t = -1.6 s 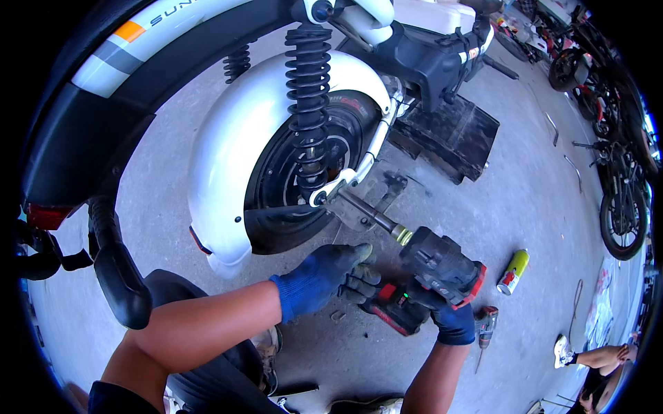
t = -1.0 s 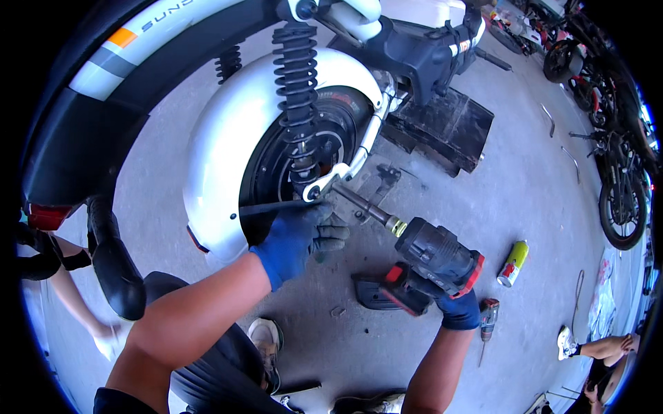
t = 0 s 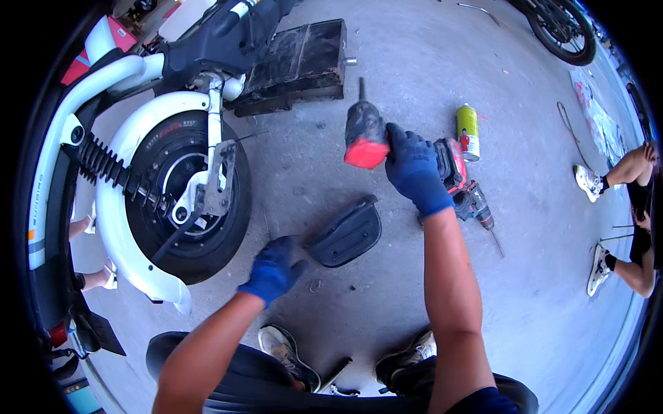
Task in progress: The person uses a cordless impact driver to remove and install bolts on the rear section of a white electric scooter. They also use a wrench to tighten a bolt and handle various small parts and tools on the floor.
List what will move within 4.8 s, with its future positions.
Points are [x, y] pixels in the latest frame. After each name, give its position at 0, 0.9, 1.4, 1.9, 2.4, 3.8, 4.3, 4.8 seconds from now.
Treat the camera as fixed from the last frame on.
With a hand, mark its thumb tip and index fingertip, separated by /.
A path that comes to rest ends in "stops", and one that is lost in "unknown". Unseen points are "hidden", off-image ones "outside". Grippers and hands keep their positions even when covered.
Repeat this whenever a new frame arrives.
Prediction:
black and red impact wrench: [369, 138] [285, 201] stops
cordless drill driver with long bit: [476, 204] [476, 204] [480, 202] [603, 65] [321, 0] [373, 88] [349, 77] [401, 54]
black plastic swingarm cover: [345, 233] [208, 173] [230, 172] [208, 196] [219, 187] [250, 182] stops
left hand: [304, 258]/[296, 241] [183, 211]/[178, 202] [200, 213]/[185, 194] [284, 212]/[312, 205] [261, 159]/[265, 152] [273, 159]/[279, 157] [280, 159]/[279, 157] [280, 161]/[286, 139]
right hand: [392, 156]/[390, 132] [451, 198]/[460, 196] [465, 198]/[465, 199] unknown

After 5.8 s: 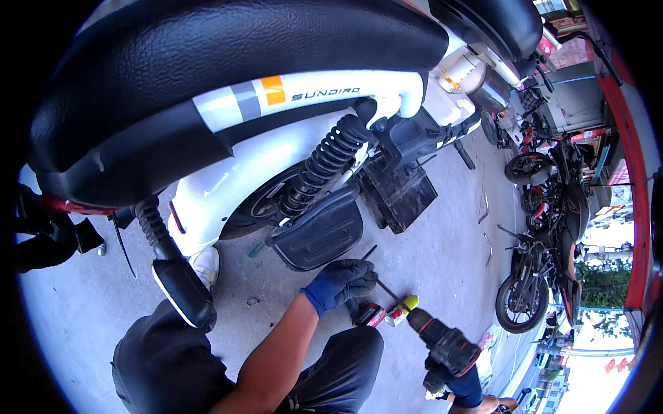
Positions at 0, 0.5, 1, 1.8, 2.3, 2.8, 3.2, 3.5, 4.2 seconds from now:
cordless drill driver with long bit: [445, 343] [427, 347] [464, 336] [457, 285] [445, 220] [411, 198] [411, 166] stops
left hand: [362, 268]/[369, 267] [353, 276]/[361, 275] [338, 245]/[345, 241] [342, 240]/[344, 234] stops
right hand: [432, 364]/[433, 349] [417, 373]/[401, 365] [453, 363]/[434, 346] [443, 321]/[440, 300] [447, 262]/[444, 250] [436, 237]/[429, 214] [440, 205]/[439, 206] stops

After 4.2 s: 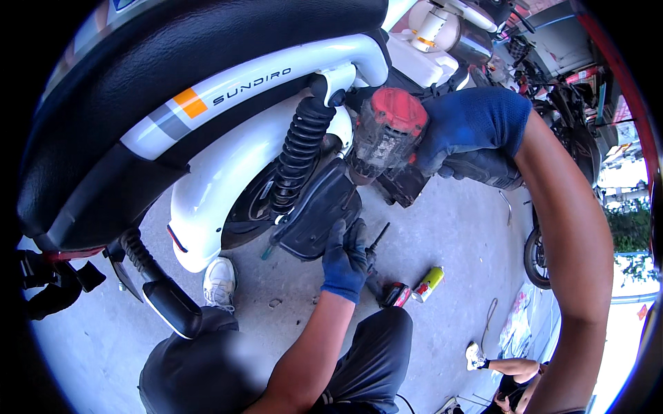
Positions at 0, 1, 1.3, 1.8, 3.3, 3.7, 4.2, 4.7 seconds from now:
cordless drill driver with long bit: [386, 131] [389, 135] [395, 156] [463, 194] [438, 318] [461, 259] [388, 190] [348, 158]
left hand: [340, 224]/[342, 217] [343, 223]/[348, 217] [343, 226]/[347, 219] [323, 308]/[313, 303] [333, 279]/[338, 270] [346, 266]/[363, 264] [290, 240]/[297, 234] [290, 239]/[297, 228]
right hand: [428, 169]/[430, 170] [425, 166]/[424, 167] [421, 180]/[415, 163] [504, 195]/[502, 152] [430, 345]/[432, 329] [457, 301]/[448, 277] [416, 241]/[391, 205] [394, 205]/[377, 184]

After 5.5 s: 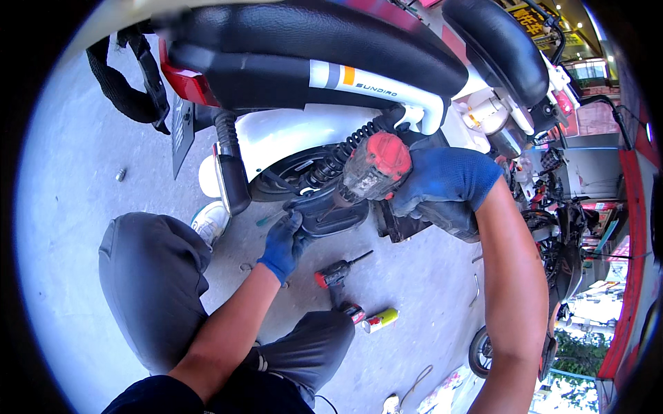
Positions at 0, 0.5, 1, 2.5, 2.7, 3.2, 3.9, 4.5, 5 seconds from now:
cordless drill driver with long bit: [376, 167] [370, 165] [367, 165] [358, 209] [366, 192] [415, 313] [361, 287] [361, 285] [370, 285]
black plastic swingarm cover: [329, 211] [328, 212] [327, 212] [314, 212] [321, 213] [331, 202] [334, 193] stops
black metal socket wrench bar: hidden hidden hidden hidden hidden hidden [215, 325] [164, 305] [257, 291]
left hand: [297, 213]/[306, 208] [296, 213]/[304, 208] [295, 212]/[304, 207] [294, 211]/[302, 205] [300, 212]/[308, 206] [294, 213]/[303, 212] [251, 255]/[242, 249] [180, 309]/[179, 309] [279, 281]/[270, 283]
right hand: [406, 208]/[400, 193] [404, 206]/[395, 189] [398, 201]/[396, 192] [402, 208]/[381, 191] [402, 182]/[388, 159] [398, 326]/[401, 326] [356, 303]/[360, 303] [361, 301]/[361, 303] [357, 301]/[368, 300]

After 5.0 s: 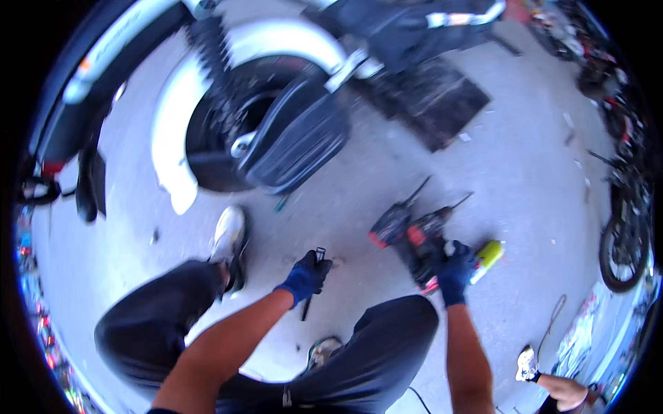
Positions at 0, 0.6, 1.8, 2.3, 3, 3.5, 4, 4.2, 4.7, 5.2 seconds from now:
green-handled screwdriver: [283, 202] [283, 202] [456, 81] [407, 82] [413, 81] [413, 81] [417, 79] [417, 80] stops
black metal socket wrench bar: [313, 282] hidden [455, 242] stops
black pedal crank arm: hidden hidden hidden [427, 48] [427, 48] [427, 48] [427, 48] [427, 48] [427, 48] [423, 74]
left hand: [330, 261]/[325, 266] [253, 330]/[249, 316] [360, 155]/[362, 135] [331, 149]/[333, 116] [332, 148]/[334, 116] [332, 150]/[333, 117] [332, 148]/[334, 116] [333, 148]/[335, 116] [397, 101]/[379, 83] [400, 49]/[410, 67]
right hand: [440, 250]/[454, 243] [445, 223]/[451, 225] [459, 92]/[446, 95] [396, 93]/[393, 82] [401, 91]/[401, 81] [401, 92]/[400, 82] [405, 91]/[404, 80] stops

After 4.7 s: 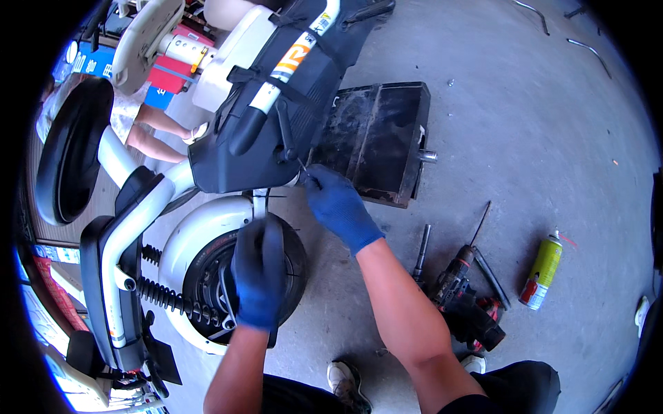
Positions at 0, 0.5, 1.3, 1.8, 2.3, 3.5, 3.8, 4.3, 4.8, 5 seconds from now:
green-handled screwdriver: [306, 170] [307, 172] [299, 178] [300, 179] [301, 175] [335, 165] [333, 165] [469, 143] [454, 182] [450, 194]
black pedal crank arm: [285, 131] [313, 154] [312, 154] [311, 154] [311, 154] [311, 147] [305, 149] stops
left hand: [285, 235]/[273, 218] [280, 148]/[305, 152] [281, 147]/[308, 151] [282, 146]/[307, 151] [283, 146]/[305, 149] [282, 146]/[307, 143] [291, 196]/[296, 185] [347, 371]/[356, 350] [321, 396]/[329, 378] [317, 392]/[328, 376]
right hand: [315, 179]/[310, 175] [312, 182]/[307, 182] [306, 183]/[304, 179] [307, 182]/[304, 180] [307, 180]/[298, 182] [329, 171]/[329, 170] [328, 170]/[328, 175] [466, 159]/[460, 146] [451, 225]/[447, 212] [460, 220]/[456, 204]

